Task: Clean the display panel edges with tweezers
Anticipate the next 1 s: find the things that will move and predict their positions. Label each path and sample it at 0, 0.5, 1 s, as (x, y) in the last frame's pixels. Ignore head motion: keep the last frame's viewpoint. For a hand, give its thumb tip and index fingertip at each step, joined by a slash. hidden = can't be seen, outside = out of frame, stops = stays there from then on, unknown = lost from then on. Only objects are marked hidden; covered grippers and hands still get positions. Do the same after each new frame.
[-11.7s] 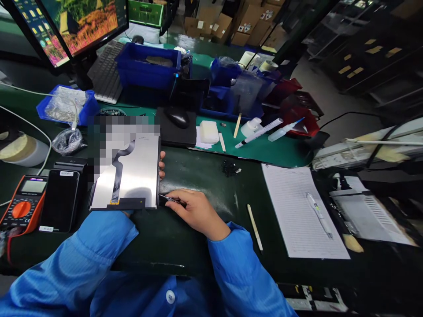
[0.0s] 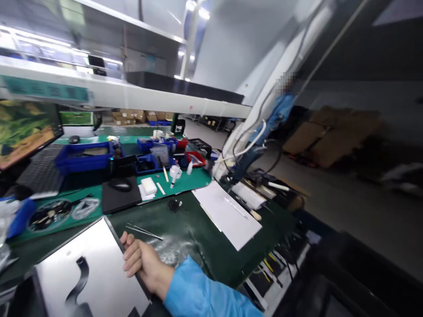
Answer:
silver display panel with flex cable: (89, 277) (54, 304) (72, 262)
right hand: (127, 236)/(120, 254) (107, 266)/(106, 264) (109, 267)/(109, 258)

